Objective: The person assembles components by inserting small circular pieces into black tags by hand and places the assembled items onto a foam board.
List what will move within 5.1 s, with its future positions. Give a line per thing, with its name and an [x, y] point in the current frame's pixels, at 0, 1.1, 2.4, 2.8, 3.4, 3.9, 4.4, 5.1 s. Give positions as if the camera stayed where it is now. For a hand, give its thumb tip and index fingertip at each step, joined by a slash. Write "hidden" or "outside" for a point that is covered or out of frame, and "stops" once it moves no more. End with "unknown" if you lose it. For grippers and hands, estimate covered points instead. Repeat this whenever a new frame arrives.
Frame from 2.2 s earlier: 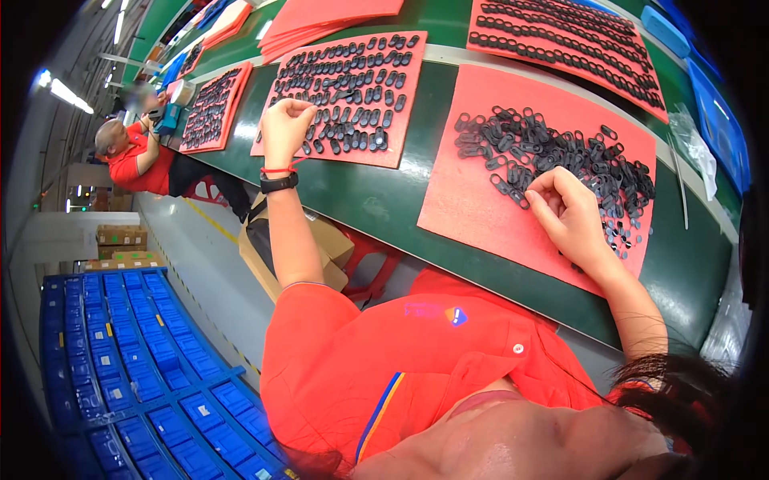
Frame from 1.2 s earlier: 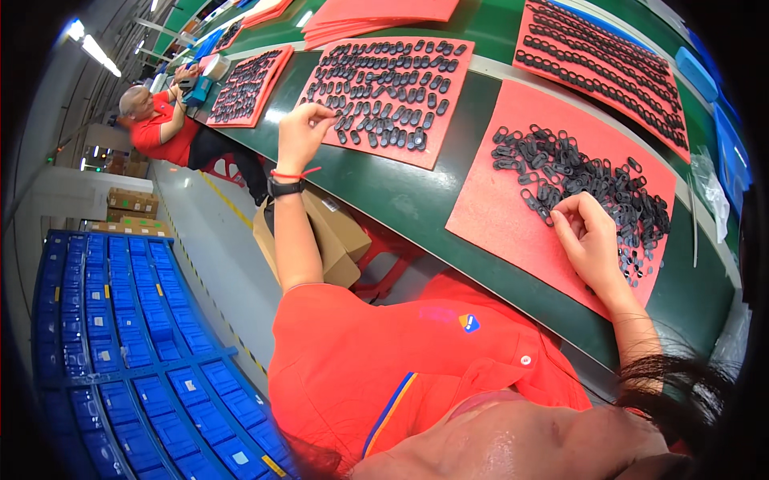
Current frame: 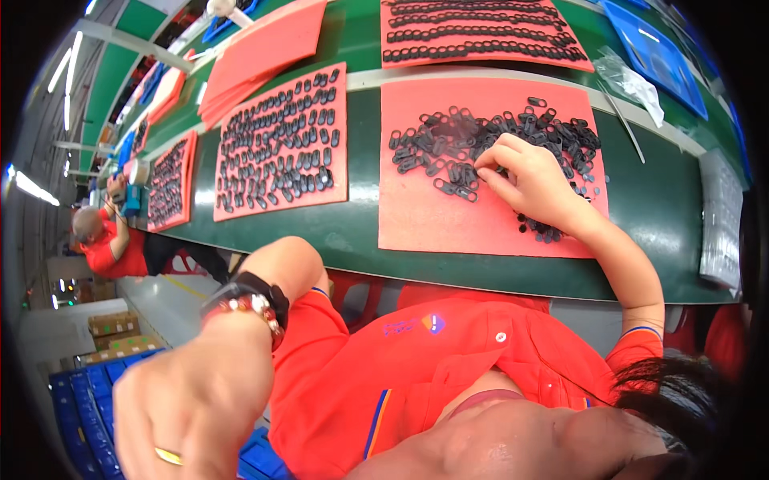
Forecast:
black oval tag: hidden [471, 168] [492, 139] [492, 143] [477, 147] [480, 154] stops
left hand: [177, 475]/outside [478, 176]/[466, 161] [490, 138]/[491, 134] [484, 142]/[490, 136] [470, 147]/[476, 135] [469, 150]/[477, 140] stops
right hand: [489, 174]/[490, 166] [521, 200]/[526, 193] [500, 146]/[493, 142] [502, 143]/[496, 135] [495, 147]/[498, 144] [492, 149]/[496, 146] [491, 152]/[498, 153] [489, 157]/[490, 153]

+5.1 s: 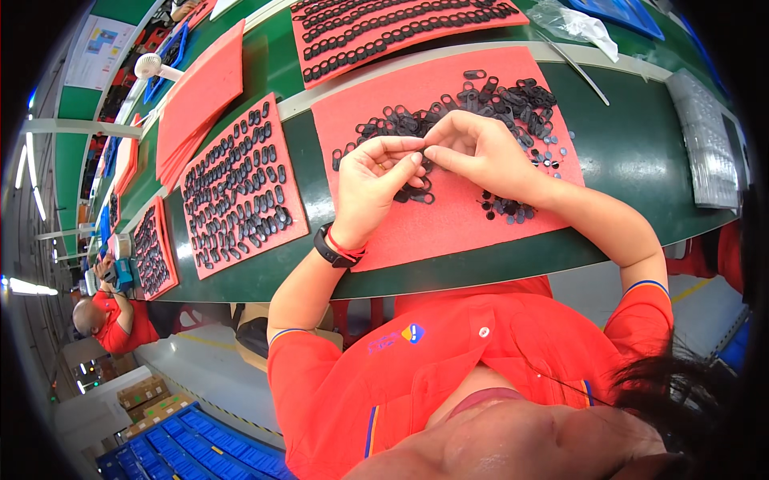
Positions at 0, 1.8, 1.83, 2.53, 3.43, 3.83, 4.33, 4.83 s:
black oval tag: [424, 154] [429, 159] [429, 159] [432, 157] [431, 160] [431, 161] [431, 159] [442, 154]
left hand: [418, 155]/[422, 140] [421, 161]/[426, 151] [421, 161]/[426, 152] [424, 160]/[427, 151] [424, 164]/[427, 155] [425, 164]/[428, 155] [421, 160]/[425, 150] [432, 157]/[437, 154]

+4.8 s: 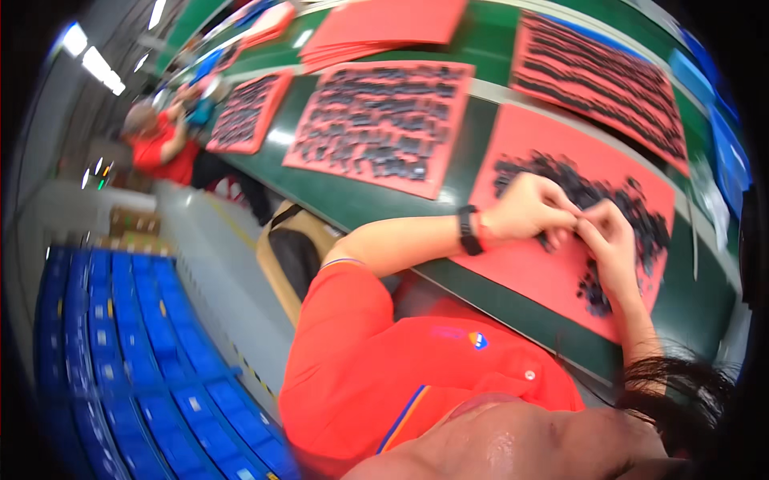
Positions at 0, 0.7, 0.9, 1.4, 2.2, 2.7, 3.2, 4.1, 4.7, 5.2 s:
small dark circular insert: hidden hidden hidden [569, 207] [569, 217] [571, 218] [571, 222] [573, 219] [579, 223] [585, 226]
left hand: [572, 217]/[574, 217] [575, 219]/[577, 219] [578, 217]/[581, 217] [563, 207]/[565, 202] [563, 216]/[568, 211] [564, 217]/[569, 213] [564, 220]/[568, 217] [565, 217]/[569, 213] [566, 218]/[567, 216] [578, 223]/[577, 223]
right hand: [580, 218]/[584, 221] [584, 220]/[589, 223] [585, 220]/[590, 221] [577, 213]/[574, 205] [569, 222]/[570, 223] [573, 225]/[572, 227] [571, 225]/[575, 230] [575, 222]/[578, 224] [575, 220]/[577, 225] [588, 224]/[593, 232]

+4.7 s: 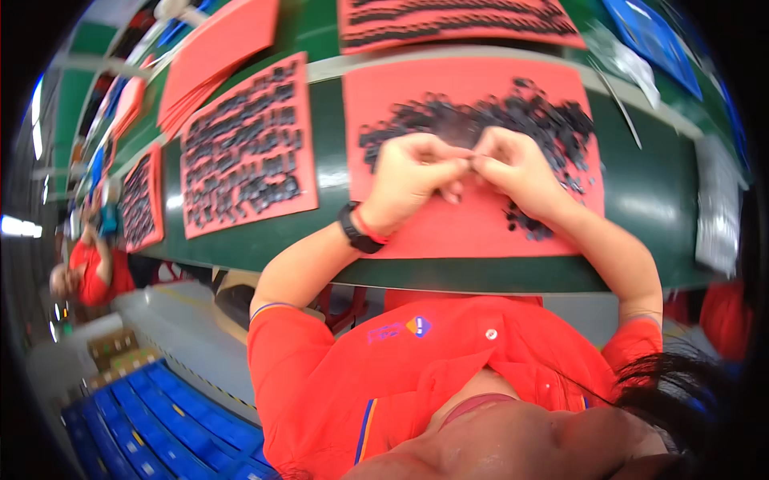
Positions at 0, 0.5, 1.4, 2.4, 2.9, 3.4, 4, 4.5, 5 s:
black oval tag: [471, 160] [492, 160] [491, 157] [218, 174] [200, 218] [192, 203] hidden hidden hidden
black oval tag: hidden hidden hidden hidden hidden hidden hidden [442, 111] [437, 93]
left hand: [466, 161]/[467, 159] [482, 162]/[481, 161] [482, 166]/[479, 162] [220, 181]/[217, 174] [195, 221]/[195, 223] [194, 204]/[194, 207] [435, 93]/[426, 85] [446, 119]/[436, 104] [447, 95]/[437, 92]
right hand: [478, 159]/[483, 162] [496, 155]/[505, 161] [494, 153]/[501, 158] [485, 165]/[484, 167] [485, 168]/[484, 169] [477, 175]/[480, 173] [501, 184]/[503, 171] [510, 180]/[514, 169] [523, 210]/[526, 199]

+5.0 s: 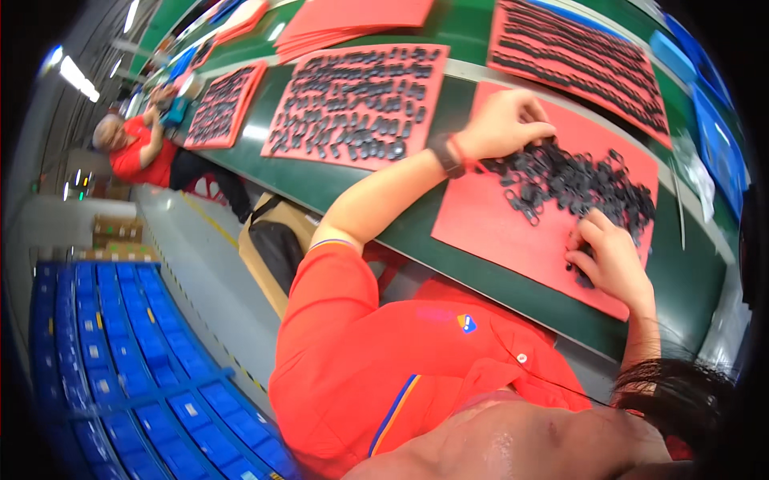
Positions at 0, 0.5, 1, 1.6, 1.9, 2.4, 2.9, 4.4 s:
black oval tag: [547, 130] [571, 199] [561, 193] [576, 191] [577, 195] [573, 201] [574, 203] [572, 208]
left hand: [555, 134]/[546, 129] [568, 197]/[571, 193] [564, 186]/[566, 175] [573, 191]/[578, 182] stops
right hand: [579, 256]/[585, 247] [595, 212]/[590, 196] [589, 207]/[585, 200] [592, 205]/[592, 192] [592, 201]/[591, 195] [586, 200]/[590, 202] [583, 203]/[586, 206] [579, 209]/[578, 214]

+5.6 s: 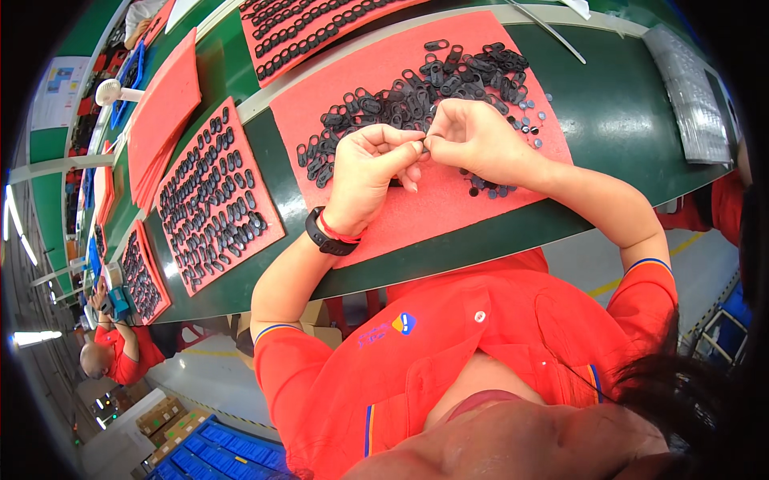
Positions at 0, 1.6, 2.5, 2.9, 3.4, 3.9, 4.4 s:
black oval tag: [425, 144] [447, 121] [447, 131] [443, 141] [438, 137] [231, 156] [169, 196]
small dark circular insert: [425, 144] [447, 121] [447, 131] [440, 141] [441, 134] [416, 141] [412, 145]
left hand: [417, 143]/[420, 139] [86, 181]/[88, 180] [230, 101]/[223, 79] [125, 127]/[130, 121] [433, 149]/[424, 143] [226, 158]/[229, 150] [167, 201]/[166, 196]
right hand: [428, 147]/[440, 145] [445, 118]/[456, 125] [452, 134]/[459, 134] [448, 140]/[455, 140] [446, 138]/[453, 140] [439, 146]/[424, 128] [435, 154]/[419, 136]

